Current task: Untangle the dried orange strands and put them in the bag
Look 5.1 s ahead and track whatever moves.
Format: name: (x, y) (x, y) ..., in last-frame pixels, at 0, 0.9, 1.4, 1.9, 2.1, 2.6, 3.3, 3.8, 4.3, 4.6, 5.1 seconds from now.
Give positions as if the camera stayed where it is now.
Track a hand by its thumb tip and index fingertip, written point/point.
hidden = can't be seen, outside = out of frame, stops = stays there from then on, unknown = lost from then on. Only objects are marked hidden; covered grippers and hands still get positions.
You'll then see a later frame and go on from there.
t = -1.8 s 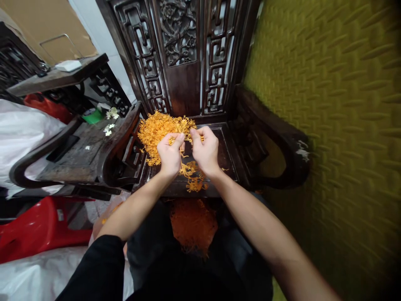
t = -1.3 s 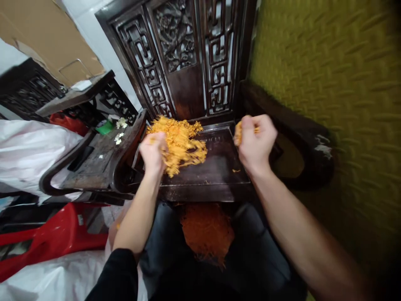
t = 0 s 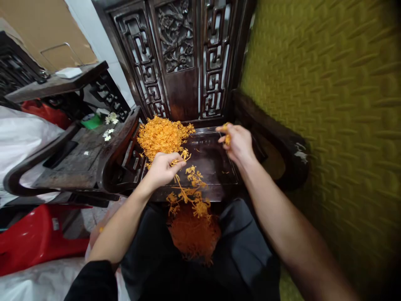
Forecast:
branching orange strand: (188, 191) (189, 172) (184, 182) (179, 159) (187, 161) (200, 164) (201, 170) (197, 169) (173, 174) (176, 171) (181, 164)
handful of orange strand pieces: (226, 135) (210, 152) (198, 155) (232, 134) (230, 136) (227, 137) (229, 136) (216, 146) (243, 134) (219, 142) (204, 147)
left hand: (188, 161)/(183, 166) (184, 156)/(182, 158) (189, 161)/(189, 139) (176, 147)/(173, 143) (181, 162)/(180, 157) (191, 162)/(192, 162) (206, 164)/(206, 163) (205, 141)/(203, 154) (171, 145)/(175, 152) (169, 154)/(178, 149) (184, 148)/(177, 149)
right hand: (221, 121)/(224, 130) (203, 137)/(201, 139) (186, 154)/(186, 156) (223, 128)/(226, 126) (221, 127)/(219, 124) (218, 128)/(215, 128) (220, 130)/(217, 129) (208, 143)/(206, 140) (241, 118)/(243, 125) (208, 132)/(206, 130) (192, 143)/(193, 145)

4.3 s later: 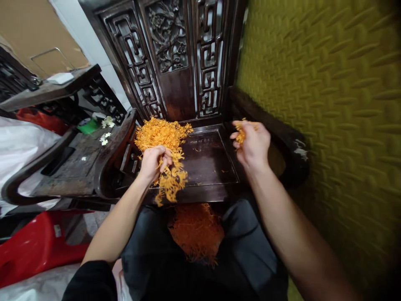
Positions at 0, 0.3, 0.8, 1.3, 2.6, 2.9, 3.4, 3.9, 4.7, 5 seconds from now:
branching orange strand: (171, 177) (174, 174) (179, 167) (170, 166) (160, 172) (163, 170) (166, 169) (165, 174) (152, 176) (156, 171)
handful of orange strand pieces: (241, 134) (215, 142) (201, 149) (213, 146) (228, 129) (207, 149) (197, 150) (213, 152) (240, 134) (210, 147)
left hand: (167, 148)/(171, 155) (166, 157)/(174, 151) (180, 151)/(173, 151) (179, 149)/(176, 152) (172, 153)/(158, 156) (170, 150)/(159, 153) (168, 148)/(156, 153) (180, 165)/(175, 165) (172, 161)/(164, 162) (150, 133)/(153, 143)
right hand: (237, 118)/(240, 125) (204, 134)/(202, 131) (188, 146)/(190, 147) (204, 134)/(199, 132) (216, 125)/(219, 128) (198, 142)/(197, 139) (186, 149)/(192, 152) (199, 147)/(196, 140) (224, 129)/(228, 130) (200, 143)/(198, 138)

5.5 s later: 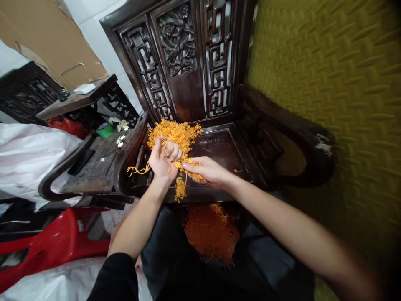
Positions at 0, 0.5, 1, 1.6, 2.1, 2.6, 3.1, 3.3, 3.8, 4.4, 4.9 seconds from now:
branching orange strand: (177, 169) (202, 152) (194, 169) (198, 155) (204, 157) (202, 177) (207, 172) (209, 179) (204, 176) (202, 176) (202, 169)
handful of orange strand pieces: (197, 174) (221, 143) (203, 148) (228, 144) (230, 143) (253, 121) (219, 143) (215, 143) (232, 133) (220, 146) (224, 137)
left hand: (160, 136)/(168, 142) (161, 151)/(165, 141) (195, 160)/(192, 155) (186, 154)/(185, 147) (191, 159)/(197, 158) (200, 172)/(201, 176) (201, 170)/(195, 169) (204, 171)/(195, 170) (195, 170)/(189, 167) (197, 171)/(194, 168) (195, 164)/(193, 161)
right hand: (183, 164)/(188, 170) (212, 147)/(206, 145) (197, 155)/(196, 153) (214, 141)/(210, 136) (219, 133)/(213, 128) (243, 112)/(243, 116) (219, 131)/(208, 127) (225, 142)/(198, 126) (233, 121)/(229, 124) (218, 137)/(204, 135) (214, 129)/(218, 133)

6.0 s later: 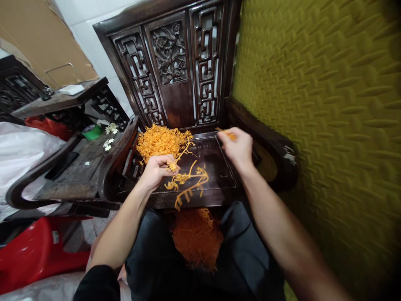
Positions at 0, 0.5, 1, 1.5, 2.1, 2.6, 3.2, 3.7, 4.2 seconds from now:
branching orange strand: (183, 176) (180, 156) (182, 154) (181, 152) (174, 153) (174, 149) (181, 146) (188, 150) (185, 170)
handful of orange strand pieces: (230, 136) (198, 159) (191, 163) (193, 158) (227, 146) (217, 155) (189, 168) (202, 157) (201, 169)
left hand: (181, 172)/(176, 170) (182, 159)/(183, 157) (180, 153)/(180, 158) (183, 159)/(184, 162) (176, 158)/(172, 149) (167, 150)/(163, 137) (179, 155)/(167, 133) (168, 155)/(167, 156) (182, 159)/(186, 155)
right hand: (217, 137)/(217, 140) (187, 161)/(183, 154) (184, 162)/(183, 164) (186, 158)/(183, 148) (226, 134)/(222, 134) (204, 154)/(199, 150) (184, 148)/(183, 159) (190, 152)/(194, 159) (188, 171)/(194, 176)

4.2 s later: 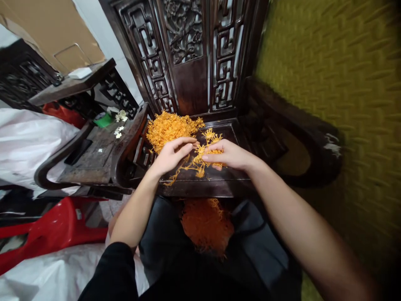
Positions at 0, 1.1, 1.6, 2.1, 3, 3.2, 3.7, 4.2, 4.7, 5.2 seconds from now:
branching orange strand: (198, 157) hidden hidden (199, 147) (189, 157) (186, 154) (191, 157) (200, 160) (197, 163) (198, 165)
handful of orange strand pieces: (216, 157) (91, 203) (117, 230) hidden hidden hidden hidden hidden hidden hidden
small bunch of orange strand pieces: hidden hidden hidden hidden (226, 131) (213, 140) (201, 147) (215, 143) (207, 145) (206, 146)
right hand: (202, 159)/(208, 165) (66, 219)/(83, 209) (93, 237)/(102, 215) unknown

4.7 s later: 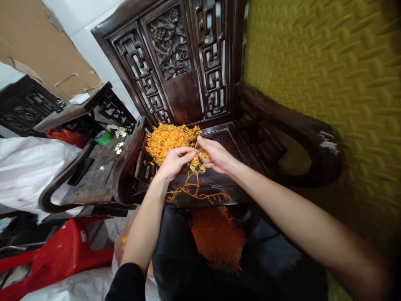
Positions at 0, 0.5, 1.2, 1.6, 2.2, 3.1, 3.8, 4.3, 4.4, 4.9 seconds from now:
branching orange strand: (197, 174) (198, 176) (188, 174) (198, 184) (190, 155) (194, 165) (194, 166) (203, 161) (201, 163) (193, 173)
small bunch of orange strand pieces: (204, 156) (203, 156) (213, 146) (208, 148) (205, 146) (207, 148) (213, 143) (231, 134) (219, 143) (249, 118)
left hand: (198, 153)/(198, 155) (193, 143)/(192, 150) (192, 146)/(190, 155) (198, 148)/(194, 153) (189, 147)/(184, 145) (192, 148)/(184, 146) (192, 153)/(182, 150) (185, 157)/(173, 152) (189, 163)/(176, 158) (178, 164)/(164, 162)
right hand: (196, 137)/(200, 148) (195, 142)/(199, 149) (210, 135)/(210, 136) (199, 137)/(205, 145) (192, 147)/(192, 146) (195, 149)/(194, 148) (202, 137)/(208, 144) (225, 122)/(219, 122) (207, 142)/(201, 138) (239, 111)/(235, 124)

